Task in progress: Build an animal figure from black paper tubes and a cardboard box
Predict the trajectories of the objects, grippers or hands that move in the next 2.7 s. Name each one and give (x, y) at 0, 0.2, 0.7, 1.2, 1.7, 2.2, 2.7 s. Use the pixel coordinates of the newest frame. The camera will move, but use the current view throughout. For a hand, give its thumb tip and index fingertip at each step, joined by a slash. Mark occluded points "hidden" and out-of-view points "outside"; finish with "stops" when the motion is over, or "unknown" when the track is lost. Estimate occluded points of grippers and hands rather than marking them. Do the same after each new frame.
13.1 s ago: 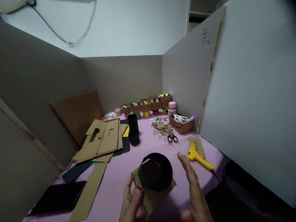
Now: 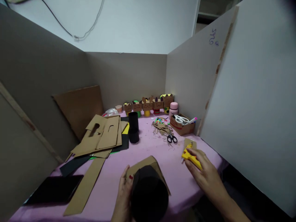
cardboard box head with black tube attached: (148, 183) (146, 182) (141, 182) (139, 181) (139, 181) (140, 181) (143, 182)
left hand: (133, 171)/(129, 166) (135, 174)/(123, 164) (131, 188)/(111, 170) (133, 190)/(109, 172) (133, 191)/(109, 172) (126, 174)/(119, 169) (127, 174)/(123, 169)
right hand: (188, 163)/(188, 151) (172, 194)/(172, 159) (175, 199)/(158, 185) (172, 195)/(157, 184) (171, 198)/(156, 183) (170, 186)/(166, 160) (166, 198)/(165, 161)

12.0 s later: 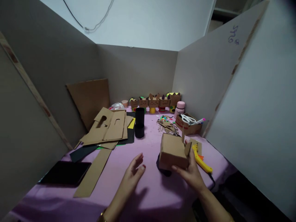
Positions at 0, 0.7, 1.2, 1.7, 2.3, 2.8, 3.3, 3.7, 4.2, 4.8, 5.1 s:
short black paper tube: (140, 131) (140, 131) (140, 131) (140, 131) (139, 131) (132, 157) (135, 156) (138, 158) (138, 161) (133, 157) (129, 159)
left hand: (145, 164)/(142, 154) (163, 177)/(154, 155) (166, 174)/(155, 152) (156, 167)/(149, 146) (141, 130)/(140, 127) (132, 162)/(135, 165) (132, 161)/(138, 162) (140, 160)/(140, 158) (126, 162)/(134, 162) (135, 160)/(135, 163) (131, 163)/(133, 161)

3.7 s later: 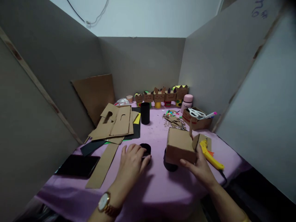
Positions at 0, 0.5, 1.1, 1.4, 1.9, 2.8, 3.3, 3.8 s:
short black paper tube: (145, 154) (144, 156) (139, 152) (135, 153) (132, 156) stops
long black paper tube: (145, 113) (145, 113) (145, 113) (145, 113) (145, 113) (141, 119) (143, 143) (145, 143)
left hand: (147, 155)/(147, 153) (132, 156)/(140, 157) (141, 155)/(142, 157) (138, 158)/(140, 156) (146, 119)/(139, 109) (128, 115)/(128, 119) (124, 141)/(123, 144) (127, 145)/(129, 147)

